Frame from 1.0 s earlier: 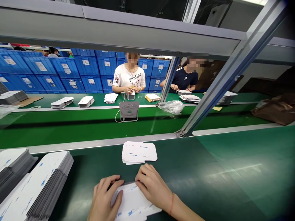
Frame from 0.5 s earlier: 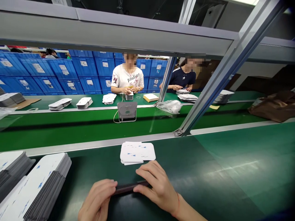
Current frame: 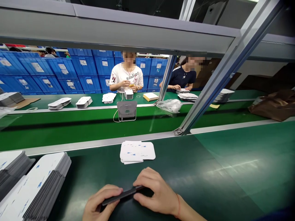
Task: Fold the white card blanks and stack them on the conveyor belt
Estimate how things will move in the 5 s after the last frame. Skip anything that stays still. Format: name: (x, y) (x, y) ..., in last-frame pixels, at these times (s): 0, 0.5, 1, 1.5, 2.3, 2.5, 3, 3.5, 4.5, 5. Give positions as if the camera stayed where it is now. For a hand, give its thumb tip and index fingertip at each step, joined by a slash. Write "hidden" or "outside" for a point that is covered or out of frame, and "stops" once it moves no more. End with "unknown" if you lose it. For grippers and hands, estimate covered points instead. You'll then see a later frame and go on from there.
bunch of white card blanks with blue print: (125, 194) (124, 195) (124, 197) (132, 206) (126, 196) (127, 196) (125, 195) (127, 189) (125, 187) (126, 186)
right hand: (135, 194)/(134, 189) (129, 194)/(130, 193) (131, 189)/(134, 194) (133, 189)/(133, 198) outside/(128, 200) (132, 216)/(133, 208) (131, 209)/(130, 211) (144, 181)/(142, 161) (136, 198)/(133, 202) (138, 196)/(134, 200)

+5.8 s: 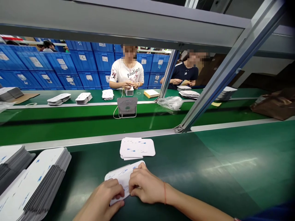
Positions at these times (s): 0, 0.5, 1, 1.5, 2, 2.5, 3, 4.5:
left hand: (120, 199)/(122, 202) (116, 194)/(123, 193) (117, 187)/(122, 184) (118, 190)/(119, 184) (118, 194)/(117, 185) (111, 195)/(116, 186) (117, 193)/(117, 185) (120, 193)/(119, 184)
right hand: (132, 194)/(132, 196) (132, 194)/(129, 188) (130, 191)/(128, 178) (130, 193)/(130, 178) (133, 190)/(130, 179) (131, 196)/(128, 181) (123, 194)/(129, 180) (133, 191)/(127, 177)

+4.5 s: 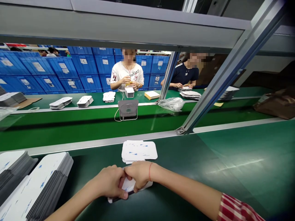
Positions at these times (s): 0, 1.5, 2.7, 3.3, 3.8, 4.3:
bunch of white card blanks with blue print: (129, 184) (121, 197) (133, 194) (132, 195) (131, 195) (129, 194)
left hand: (123, 199)/(122, 189) (108, 184)/(114, 186) (127, 198)/(115, 209) (127, 198)/(128, 208) unknown
right hand: (137, 196)/(129, 182) (136, 201)/(138, 208) (149, 193)/(144, 190) (139, 200)/(134, 207) (137, 192)/(137, 205) (137, 195)/(141, 213)

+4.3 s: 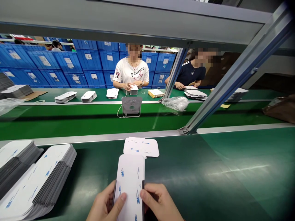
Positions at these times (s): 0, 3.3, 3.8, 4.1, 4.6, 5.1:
bunch of white card blanks with blue print: (130, 188) (41, 174) (37, 178) stops
right hand: (139, 190)/(141, 207) (131, 204)/(129, 216) (153, 160)/(151, 140) (155, 157)/(153, 140) stops

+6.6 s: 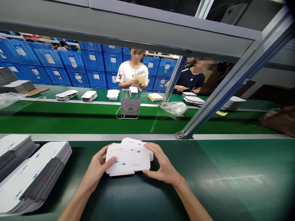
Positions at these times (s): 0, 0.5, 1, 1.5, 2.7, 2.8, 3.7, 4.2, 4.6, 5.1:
bunch of white card blanks with blue print: (128, 158) (124, 181) (123, 180) (123, 184) (127, 197) (127, 197) (125, 191) stops
left hand: (116, 155)/(115, 146) (112, 182)/(112, 176) (119, 180)/(118, 174) (121, 185)/(123, 184) (117, 177)/(122, 180) (116, 177)/(120, 181) (115, 171)/(118, 177) (116, 171)/(118, 179) (118, 179)/(121, 173) (119, 216)/(122, 175)
right hand: (145, 171)/(144, 146) (139, 177)/(137, 165) (140, 169)/(134, 165) (140, 171)/(134, 174) (132, 176)/(131, 181) (132, 176)/(131, 181) (120, 198)/(125, 173) (117, 204)/(124, 174) stops

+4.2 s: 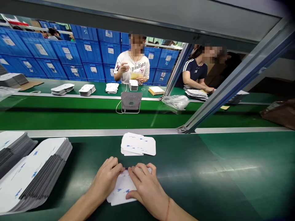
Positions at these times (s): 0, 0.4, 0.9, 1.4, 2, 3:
left hand: (118, 166)/(121, 173) (121, 174)/(124, 168) (123, 208)/(125, 170) (133, 196)/(126, 173) (124, 198)/(126, 173) (123, 187)/(126, 174)
right hand: (121, 198)/(127, 169) (122, 198)/(127, 170) (123, 198)/(127, 170) (123, 197)/(127, 173) (123, 192)/(123, 175) (126, 188)/(127, 181)

